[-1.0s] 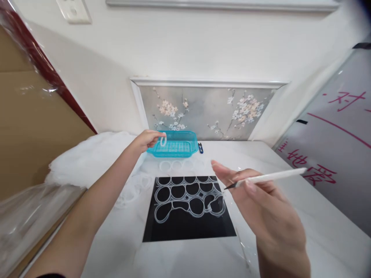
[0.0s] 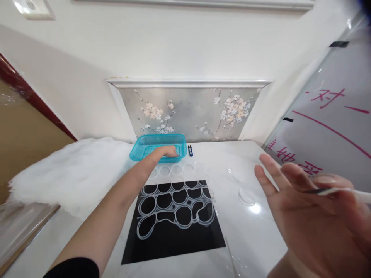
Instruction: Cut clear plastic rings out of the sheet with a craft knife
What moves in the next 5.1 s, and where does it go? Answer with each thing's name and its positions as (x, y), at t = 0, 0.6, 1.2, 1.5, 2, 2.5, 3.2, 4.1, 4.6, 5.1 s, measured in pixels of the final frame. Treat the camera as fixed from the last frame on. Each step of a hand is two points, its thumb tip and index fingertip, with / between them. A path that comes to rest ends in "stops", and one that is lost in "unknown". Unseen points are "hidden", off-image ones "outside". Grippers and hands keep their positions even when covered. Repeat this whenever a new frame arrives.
white pen-style craft knife: (345, 193) (284, 203) (215, 217) (221, 222) (166, 210) (162, 200) (160, 232) (204, 196) (226, 194) (249, 192)
clear plastic ring: (173, 154) (163, 166) hidden hidden hidden hidden hidden hidden hidden hidden
right hand: (339, 197)/(327, 186) (244, 198)/(235, 193) (218, 243)/(220, 250) (228, 247)/(233, 254) (148, 222)/(147, 221) (147, 214)/(147, 216) (150, 223)/(146, 227) (187, 201)/(187, 202) (209, 197)/(208, 199) (223, 194)/(220, 194)

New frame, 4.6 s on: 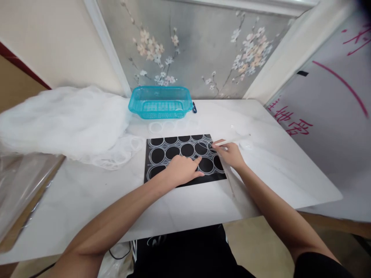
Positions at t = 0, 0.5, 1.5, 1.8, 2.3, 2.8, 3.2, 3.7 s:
white pen-style craft knife: (231, 141) (253, 137) (223, 146) (222, 147) (239, 127) (244, 114) (214, 106) (209, 107)
clear plastic ring: hidden hidden hidden hidden hidden (207, 143) (189, 137) (180, 129)
left hand: (203, 174)/(200, 157) (217, 171)/(214, 154) (215, 170)/(213, 156) (215, 170)/(213, 156) (216, 170)/(212, 158) (197, 141)/(190, 142) (175, 137)/(174, 141) (160, 117)/(161, 129)
right hand: (215, 145)/(212, 147) (228, 141)/(224, 142) (218, 149)/(216, 153) (218, 150)/(215, 152) (230, 132)/(225, 133) (221, 127)/(218, 131) (205, 116)/(203, 122) (205, 112)/(203, 119)

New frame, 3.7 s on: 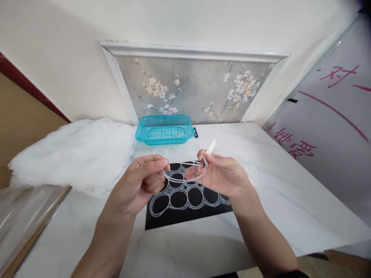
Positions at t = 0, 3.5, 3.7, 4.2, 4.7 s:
white pen-style craft knife: (209, 151) (241, 199) (245, 202) (235, 196) (243, 198)
left hand: (167, 162)/(167, 172) (157, 220)/(154, 218) (159, 223)/(154, 221) (156, 232)/(149, 234) (149, 240)/(141, 247)
right hand: (206, 155)/(205, 161) (239, 217)/(240, 221) (242, 222)/(242, 224) (236, 217)/(236, 220) (242, 220)/(245, 226)

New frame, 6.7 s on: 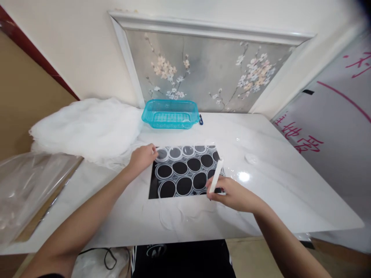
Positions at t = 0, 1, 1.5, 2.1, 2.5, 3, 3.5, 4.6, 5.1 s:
white pen-style craft knife: (216, 178) (178, 161) (176, 184) (237, 135) (224, 157) (225, 156) (222, 166) (261, 132) (267, 124)
clear plastic ring: hidden hidden hidden hidden hidden hidden hidden (213, 162) (212, 149)
left hand: (156, 153)/(154, 153) (160, 191)/(164, 180) (161, 190)/(162, 185) (165, 183)/(163, 186) (207, 177)/(208, 168) (212, 175)/(212, 164) (212, 175)/(211, 167) (212, 152)/(207, 153) (202, 145)/(196, 149)
right hand: (210, 194)/(211, 199) (165, 173)/(165, 174) (166, 181)/(161, 182) (218, 135)/(215, 137) (219, 159)/(218, 164) (220, 158)/(217, 160) (218, 164)/(213, 164) (224, 149)/(219, 151) (234, 141)/(229, 145)

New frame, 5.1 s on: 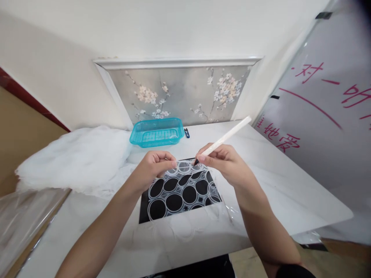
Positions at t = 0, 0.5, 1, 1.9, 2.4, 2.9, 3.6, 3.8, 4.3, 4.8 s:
white pen-style craft knife: (223, 140) (222, 134) (235, 127) (249, 122) (254, 122) (255, 122) (227, 191) (229, 201) (225, 202) outside
clear plastic sheet of rings: (180, 195) (180, 195) (180, 195) (180, 195) (180, 195) (180, 195) (180, 195) (183, 197) (181, 198) (169, 160)
clear plastic ring: (185, 166) (182, 164) (168, 128) (171, 132) (175, 133) (176, 134) hidden hidden hidden hidden
left hand: (177, 163)/(174, 167) (167, 156)/(165, 160) (170, 124)/(167, 128) (171, 130)/(170, 130) (175, 137)/(175, 139) (177, 134)/(176, 136) (158, 251)/(157, 249) (154, 264)/(155, 255) (143, 265)/(141, 259) (77, 122)/(63, 132)
right hand: (200, 157)/(198, 161) (200, 150)/(198, 153) (209, 140)/(207, 142) (219, 134)/(217, 137) (223, 134)/(220, 135) (222, 135)/(220, 136) (227, 205)/(229, 211) (231, 220)/(229, 222) (227, 231)/(228, 232) (317, 123)/(317, 124)

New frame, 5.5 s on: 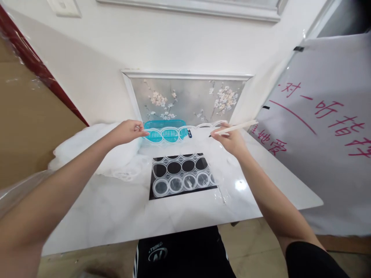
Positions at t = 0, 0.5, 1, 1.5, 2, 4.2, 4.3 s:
white pen-style craft knife: (234, 128) (202, 152) (211, 164) (219, 157) (224, 163) hidden (214, 154)
clear plastic sheet of rings: (181, 158) (181, 166) (182, 167) (181, 168) (182, 167) (181, 160) (181, 160)
left hand: (151, 135)/(140, 135) (162, 159)/(159, 159) (159, 178)/(157, 178) (161, 180)/(155, 182) (158, 182)/(157, 180) (156, 166)/(155, 168) (158, 166)/(157, 167)
right hand: (213, 135)/(212, 136) (199, 155)/(199, 157) (210, 167)/(212, 170) (211, 166)/(213, 169) (215, 172)/(216, 176) unknown

